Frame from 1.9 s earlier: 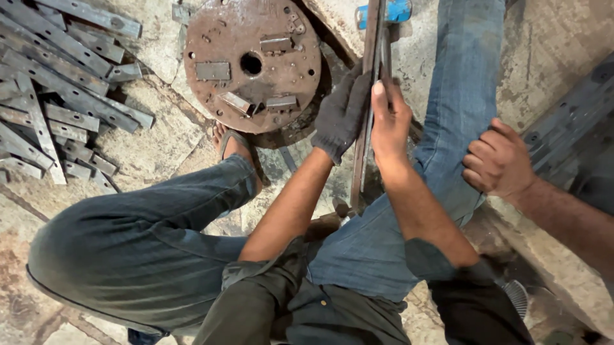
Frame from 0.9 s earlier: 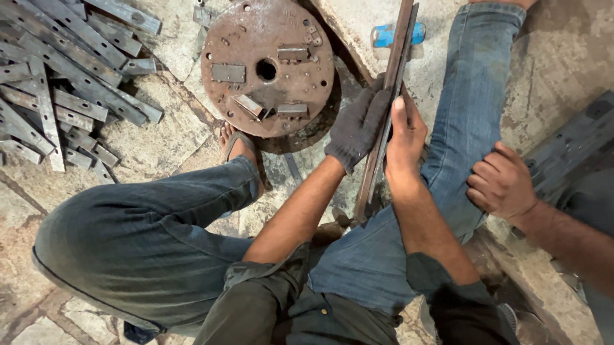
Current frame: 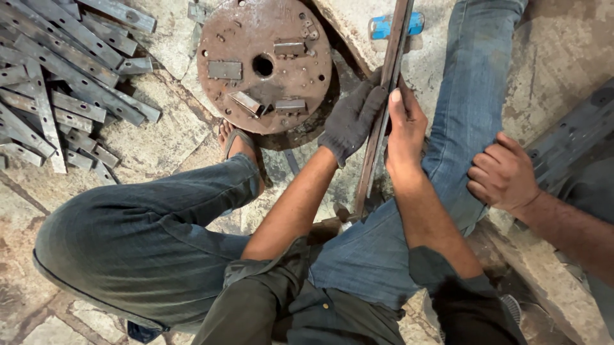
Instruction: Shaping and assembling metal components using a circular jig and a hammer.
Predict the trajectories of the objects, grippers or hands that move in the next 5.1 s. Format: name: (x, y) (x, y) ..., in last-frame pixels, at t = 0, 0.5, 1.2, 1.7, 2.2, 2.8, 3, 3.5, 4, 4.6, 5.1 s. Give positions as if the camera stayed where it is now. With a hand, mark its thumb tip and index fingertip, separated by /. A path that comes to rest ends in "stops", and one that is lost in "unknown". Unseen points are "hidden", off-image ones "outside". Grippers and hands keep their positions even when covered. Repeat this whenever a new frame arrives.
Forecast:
grey perforated metal strip: (390, 96) (393, 96) (394, 107) (405, 105) (393, 80) (366, 62) (378, 55) (377, 47) (379, 45) (382, 46) (377, 43)
long rusty metal bar: (381, 103) (385, 104) (387, 102) (342, 131) (351, 157) stops
blue-headed hammer: (396, 36) (396, 36) (396, 36) (396, 36) (396, 36) (413, 59) (416, 37) outside outside outside outside
left hand: (381, 93)/(381, 69) (387, 91)/(384, 69) (393, 104)/(388, 76) (346, 137)/(340, 131) (368, 116)/(386, 123) (355, 79)/(360, 89) (368, 70)/(364, 74) (375, 62)/(367, 83) (378, 55)/(370, 80) (379, 53)/(371, 76) (375, 54)/(367, 79)
right hand: (396, 93)/(396, 77) (399, 92)/(398, 77) (403, 97)/(401, 81) (416, 90)/(412, 80) (391, 66)/(405, 55) (397, 108)/(411, 106) (398, 104)/(400, 110) (414, 59)/(430, 51) (409, 51)/(422, 45) (397, 83)/(409, 79) (391, 78)/(405, 80)

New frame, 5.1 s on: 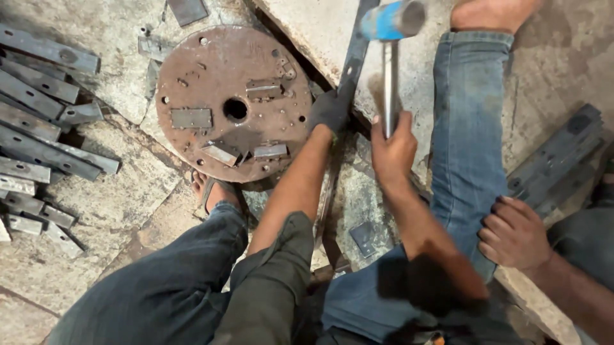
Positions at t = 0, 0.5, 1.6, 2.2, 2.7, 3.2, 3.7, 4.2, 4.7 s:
grey perforated metal strip: (354, 63) (354, 68) (348, 72) (349, 61) (344, 51) (343, 56) (344, 65) (346, 57) (351, 56)
blue-headed hammer: (390, 77) (377, 74) (365, 84) (350, 53) (349, 28) (351, 73) (352, 106) (380, 109) (398, 103)
left hand: (354, 80)/(344, 101) (361, 79)/(341, 101) (353, 81)/(332, 101) (352, 83)/(335, 106) (346, 85)/(331, 104) (349, 84)/(331, 105) (348, 82)/(332, 100) (351, 86)/(333, 101) (354, 92)/(328, 97)
right hand: (378, 118)/(393, 118) (375, 113)/(389, 116) (372, 106)/(391, 109) (372, 70)/(391, 69) (372, 40)/(390, 43) (369, 99)/(388, 104) (364, 127)/(381, 125) (375, 131)/(388, 135) (380, 129)/(393, 135)

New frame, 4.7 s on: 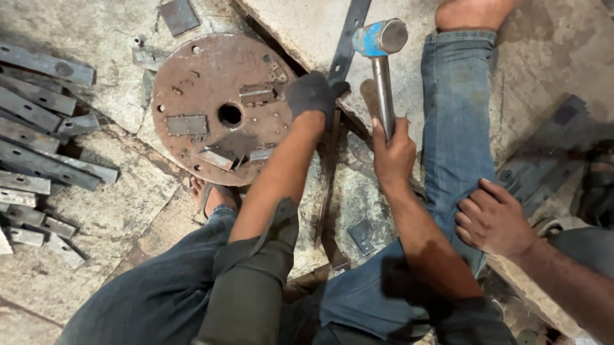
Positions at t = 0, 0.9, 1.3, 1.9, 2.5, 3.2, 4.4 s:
grey perforated metal strip: (344, 52) (343, 67) (341, 59) (339, 49) (326, 30) (327, 87) (432, 163)
long rusty metal bar: (327, 180) (327, 180) (327, 180) (327, 180) (327, 180) (327, 180) (340, 169)
blue-headed hammer: (383, 88) (363, 84) (372, 70) (373, 39) (384, 64) (388, 76) (405, 87)
left hand: (349, 87)/(324, 94) (346, 82)/(330, 95) (344, 81)/(328, 93) (342, 81)/(326, 94) (331, 93)/(325, 98) (325, 144)/(324, 159) (350, 182)/(331, 176)
right hand: (375, 121)/(388, 127) (363, 116)/(378, 115) (366, 101)/(384, 104) (369, 65)/(389, 67) (376, 96)/(391, 100) (381, 110)/(390, 102) (460, 178)/(407, 145)

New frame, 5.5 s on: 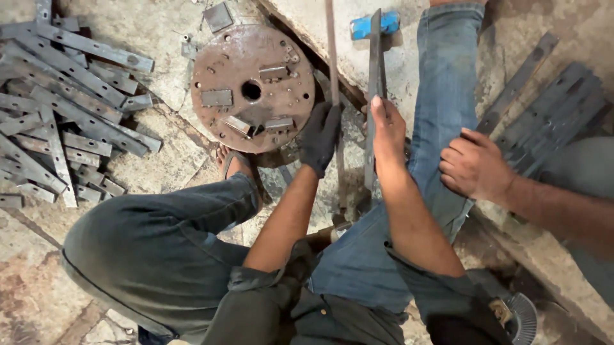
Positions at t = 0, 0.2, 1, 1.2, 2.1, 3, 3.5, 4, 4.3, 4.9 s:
grey perforated metal strip: (372, 98) (366, 91) (365, 108) (364, 108) (368, 90) (368, 97) (363, 102) (367, 112) (369, 102) (351, 79)
long rusty metal bar: (337, 103) (348, 104) (350, 110) (349, 111) (351, 93) (351, 104) (342, 107) (332, 136) (333, 118) (333, 118)
left hand: (337, 109)/(336, 106) (349, 102)/(346, 87) (358, 97)/(358, 81) (358, 97)/(359, 80) (356, 90)/(359, 77) (355, 92)/(357, 80) (349, 112)/(344, 103) (332, 147)/(325, 148) (350, 131)/(359, 138) (341, 129)/(348, 133)
right hand: (377, 99)/(367, 104) (370, 98)/(363, 100) (376, 97)/(367, 98) (376, 98)/(367, 95) (374, 94)/(364, 90) (373, 95)/(364, 92) (362, 104)/(362, 104) (366, 107)/(366, 111) (363, 102)/(376, 105) (378, 106)/(395, 96)

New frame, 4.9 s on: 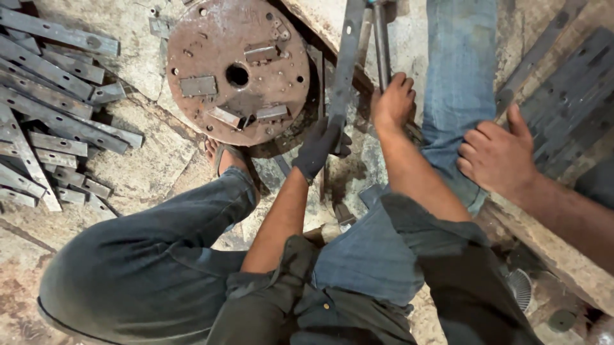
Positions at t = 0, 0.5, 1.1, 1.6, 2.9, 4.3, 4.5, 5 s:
grey perforated metal strip: (346, 62) (353, 59) (365, 63) (368, 57) (351, 66) (361, 88) (351, 90) (342, 90)
long rusty metal bar: (321, 117) (321, 117) (321, 117) (321, 117) (321, 117) hidden hidden (311, 108)
blue-headed hammer: (382, 50) (391, 58) (389, 62) (397, 67) (393, 42) (387, 22) stops
left hand: (336, 120)/(343, 124) (344, 84)/(340, 84) (362, 69)/(359, 79) (360, 70)/(356, 80) (338, 108)/(339, 125) (316, 131)/(311, 133) (332, 132)/(326, 132) (321, 126)/(320, 133)
right hand: (376, 89)/(396, 78) (384, 100)/(385, 115) (384, 110)/(393, 114) (389, 114)/(395, 118) (383, 82)/(397, 89) (475, 95)/(469, 125) (441, 85)/(421, 110) (349, 79)/(355, 72)

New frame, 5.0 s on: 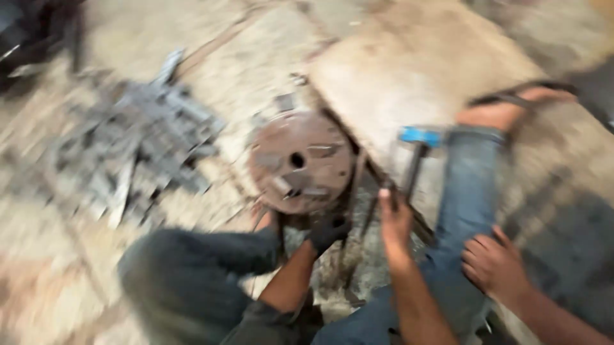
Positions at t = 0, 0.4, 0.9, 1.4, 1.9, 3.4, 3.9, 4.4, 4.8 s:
grey perforated metal strip: (377, 199) (401, 184) (405, 180) (407, 182) (405, 188) (410, 181) (406, 187) stops
long rusty metal bar: (351, 206) (374, 178) (397, 184) (394, 185) (391, 187) (381, 179) (391, 188) (388, 191) (387, 191)
left hand: (351, 224)/(349, 230) (379, 187)/(375, 172) (397, 189)/(394, 171) (396, 183)/(396, 169) (397, 182)/(395, 165) (386, 175)/(388, 161) (401, 183)/(398, 167) stops
right hand: (385, 193)/(390, 189) (403, 188)/(401, 198) (407, 179)/(401, 181) (415, 178)/(401, 184) (414, 177)/(401, 179) (408, 177)/(409, 172) (415, 177)/(404, 175) stops

